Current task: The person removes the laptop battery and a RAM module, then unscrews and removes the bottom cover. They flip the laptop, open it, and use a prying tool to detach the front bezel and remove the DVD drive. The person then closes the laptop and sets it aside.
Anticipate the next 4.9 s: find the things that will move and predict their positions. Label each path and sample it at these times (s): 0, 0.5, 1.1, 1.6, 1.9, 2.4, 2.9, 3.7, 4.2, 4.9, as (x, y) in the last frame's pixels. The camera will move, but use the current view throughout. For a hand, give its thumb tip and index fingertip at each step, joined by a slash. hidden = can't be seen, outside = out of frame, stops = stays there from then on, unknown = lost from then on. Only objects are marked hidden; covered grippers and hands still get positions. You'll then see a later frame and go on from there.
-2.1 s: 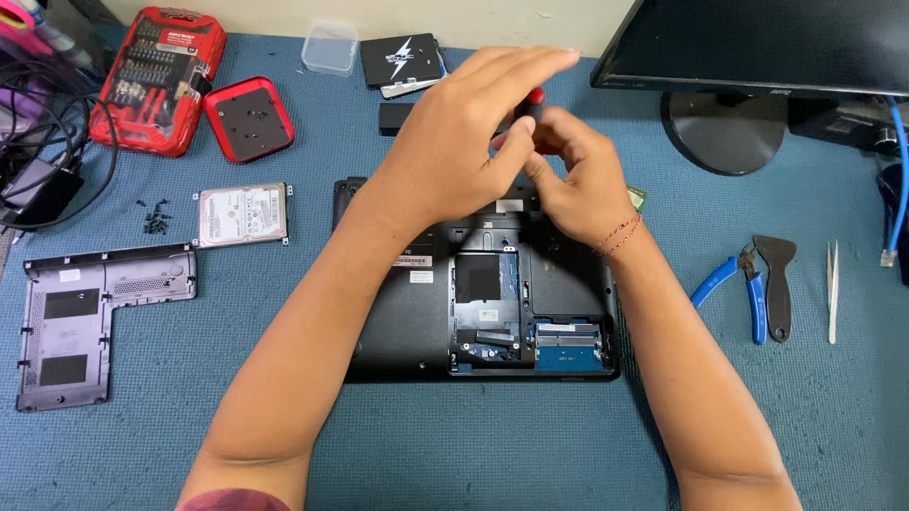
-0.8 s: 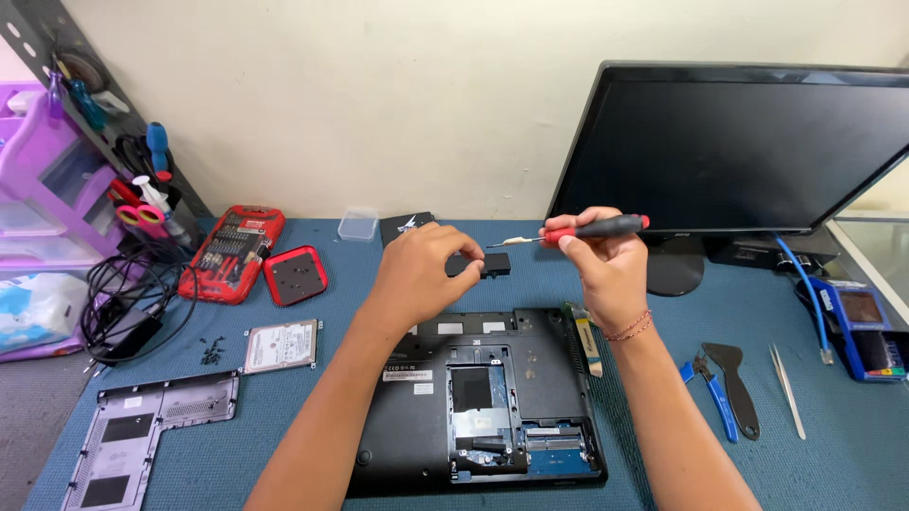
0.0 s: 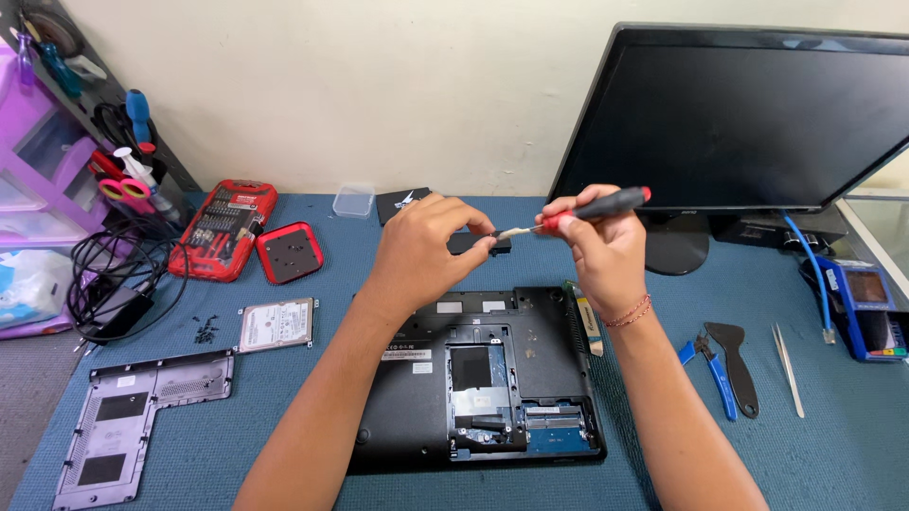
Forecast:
black Samsung laptop: (473, 378) (473, 378) (473, 378) (473, 378) (473, 378) (473, 378) (473, 378) (473, 378) (469, 376) (466, 358)
red and black screwdriver: (575, 216) (578, 210) (533, 237) (515, 261) (515, 262) (568, 231) (651, 310) (641, 322) stops
flat metal pry tool with yellow band: (588, 319) (588, 319) (588, 319) (588, 319) (588, 319) (588, 319) (588, 319) (590, 307) (604, 297) (612, 294)
left hand: (490, 236)/(488, 231) (495, 243)/(485, 243) (436, 236)/(438, 229) (433, 246)/(437, 241) (431, 248)/(434, 242) (412, 225)/(426, 222) (427, 303)/(432, 301) (400, 311)/(407, 306) (386, 326)/(372, 298) (363, 293)/(342, 281)
right hand: (560, 215)/(580, 199) (568, 205)/(577, 191) (524, 228)/(526, 218) (501, 256)/(503, 243) (502, 256)/(502, 245) (556, 224)/(547, 212) (637, 290)/(645, 255) (578, 314)/(592, 302) (594, 314)/(603, 318) (575, 306)/(601, 301)

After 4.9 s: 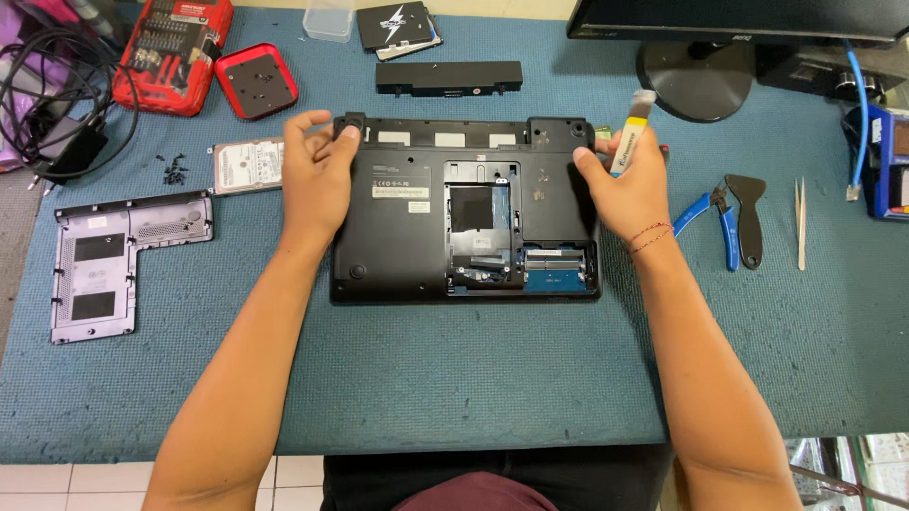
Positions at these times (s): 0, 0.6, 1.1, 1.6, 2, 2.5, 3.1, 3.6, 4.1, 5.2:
black Samsung laptop: (466, 209) (471, 196) (478, 196) (473, 192) (464, 201) (452, 196) (396, 195) (476, 134) (490, 173) (490, 260)
flat metal pry tool with yellow band: (631, 133) (743, 136) (750, 146) (729, 135) (689, 142) (448, 295) (500, 429) (612, 380) (587, 491) (656, 360)
left hand: (353, 133)/(328, 119) (294, 123)/(258, 80) (289, 123)/(271, 86) (292, 129)/(272, 85) (295, 127)/(273, 81) (316, 134)/(292, 98) (265, 103)/(208, 25) (529, 369)/(486, 243) (533, 320)/(481, 269) (453, 335)/(517, 313)
right hand: (585, 155)/(615, 149) (689, 127)/(707, 142) (701, 134)/(715, 147) (679, 126)/(688, 139) (635, 135)/(659, 140) (444, 302)/(462, 289) (458, 352)/(495, 347) (491, 268)/(536, 308) (500, 357)/(547, 410) (568, 303)/(616, 294)

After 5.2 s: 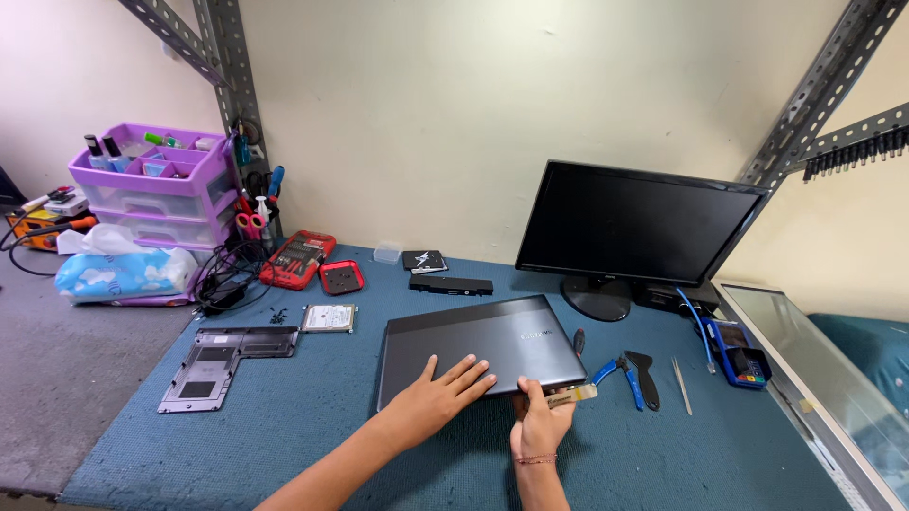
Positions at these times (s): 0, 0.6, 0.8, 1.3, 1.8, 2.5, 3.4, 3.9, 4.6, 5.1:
black Samsung laptop: (476, 351) (462, 360) (454, 358) (450, 356) (454, 353) (459, 347) (463, 326) (463, 316) stops
flat metal pry tool with yellow band: (571, 396) (567, 399) (552, 400) (526, 390) (469, 398) (469, 402) (474, 274) (468, 246) (478, 269) (541, 308)
left hand: (451, 400)/(492, 378) (418, 402)/(468, 391) (409, 408)/(458, 395) (439, 395)/(447, 391) (460, 434)/(461, 417) (456, 430)/(462, 404) (457, 444)/(457, 421) (458, 443)/(456, 426) (452, 412)/(455, 394) (429, 323)/(430, 317)
right hand: (522, 378)/(551, 376) (523, 414)/(555, 415) (507, 416)/(543, 420) (510, 418)/(532, 411) (467, 409)/(479, 404) (470, 387)/(477, 405) (474, 272)/(479, 280) (469, 261)/(476, 260) (468, 284)/(468, 269) (541, 311)/(532, 315)

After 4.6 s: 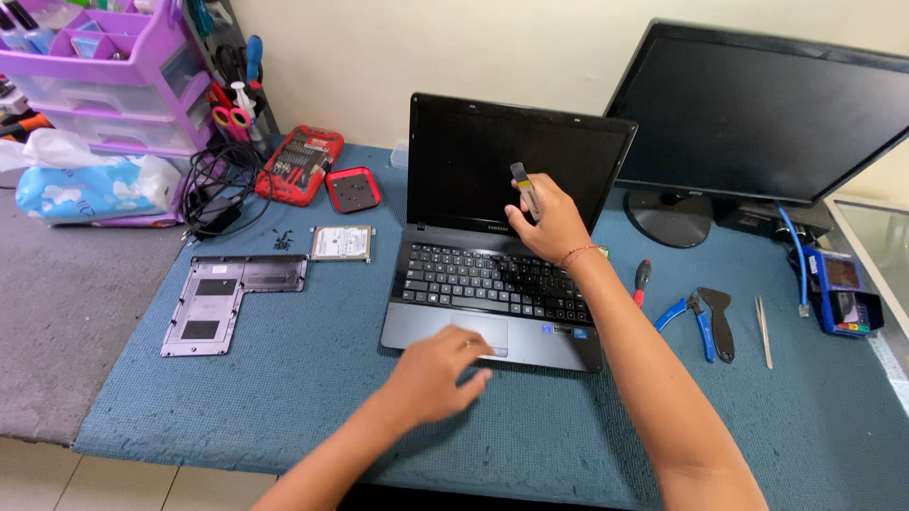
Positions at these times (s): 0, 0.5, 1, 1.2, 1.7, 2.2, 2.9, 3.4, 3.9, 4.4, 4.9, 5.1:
flat metal pry tool with yellow band: (525, 189) (602, 237) (620, 243) (619, 244) (616, 244) (613, 244) (609, 242) (612, 243) (614, 243) (639, 235) (618, 254) (611, 265)
left hand: (488, 375)/(491, 351) (460, 254)/(460, 246) (461, 252)/(461, 251) (462, 251)/(461, 252) (462, 252)/(461, 252) (460, 252)/(459, 252) (457, 254)/(460, 251) (462, 253)/(462, 252) (463, 251)/(462, 253) (464, 252)/(463, 253) (461, 258)/(464, 256) (466, 270)/(468, 264)
right hand: (511, 208)/(512, 188) (601, 242)/(589, 245) (633, 244)/(604, 247) (634, 245)/(604, 247) (636, 245)/(600, 248) (635, 245)/(598, 249) (627, 240)/(593, 250) (638, 244)/(596, 248) (647, 245)/(598, 247) (655, 234)/(610, 237) (625, 262)/(618, 254) (608, 279)/(609, 268)

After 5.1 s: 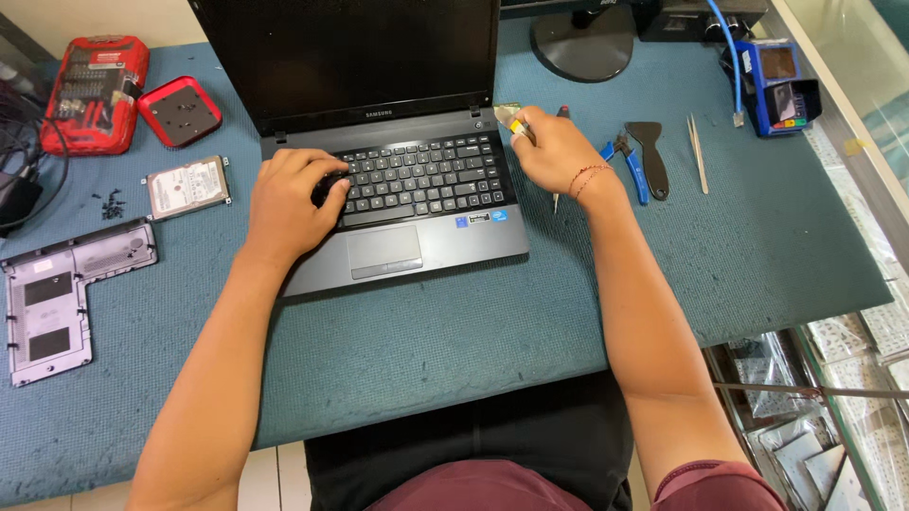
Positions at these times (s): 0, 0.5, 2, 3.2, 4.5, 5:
flat metal pry tool with yellow band: (517, 125) (531, 168) (524, 172) (522, 173) (543, 219) (531, 228)
left hand: (344, 179)/(344, 170) (504, 265)/(507, 240) (534, 253)/(532, 242) (532, 249)/(526, 243) (533, 255)/(526, 212) (528, 257)/(531, 204)
right hand: (516, 142)/(517, 128) (537, 168)/(534, 169) (531, 175)/(528, 183) (531, 174)/(527, 182) (551, 220)/(553, 235) (542, 232)/(536, 244)

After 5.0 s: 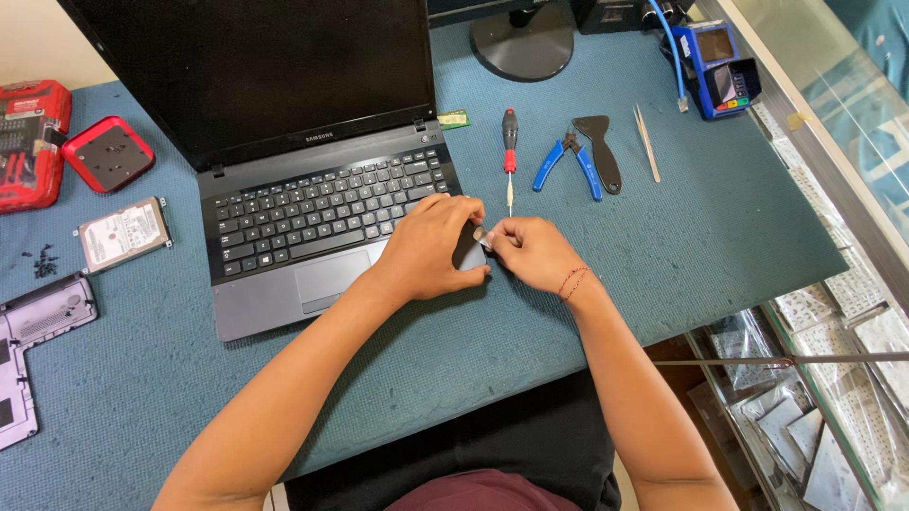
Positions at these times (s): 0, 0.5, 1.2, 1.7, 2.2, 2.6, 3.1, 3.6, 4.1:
flat metal pry tool with yellow band: (486, 238) (489, 240) (491, 249) (494, 254) (494, 255) (494, 255) (495, 250) (471, 272) (351, 331)
left hand: (483, 271)/(478, 218) (483, 268)/(478, 216) (483, 268)/(485, 221) (487, 268)/(481, 229) (488, 267)/(478, 230) (488, 267)/(477, 233) (469, 284)/(479, 230) (310, 51)/outside (285, 26)/outside
right hand: (496, 241)/(492, 255) (501, 242)/(496, 255) (495, 240)/(497, 258) (504, 254)/(500, 266) (501, 252)/(498, 266) (503, 252)/(497, 267) (502, 251)/(496, 266) (444, 294)/(467, 274) (347, 314)/(363, 324)

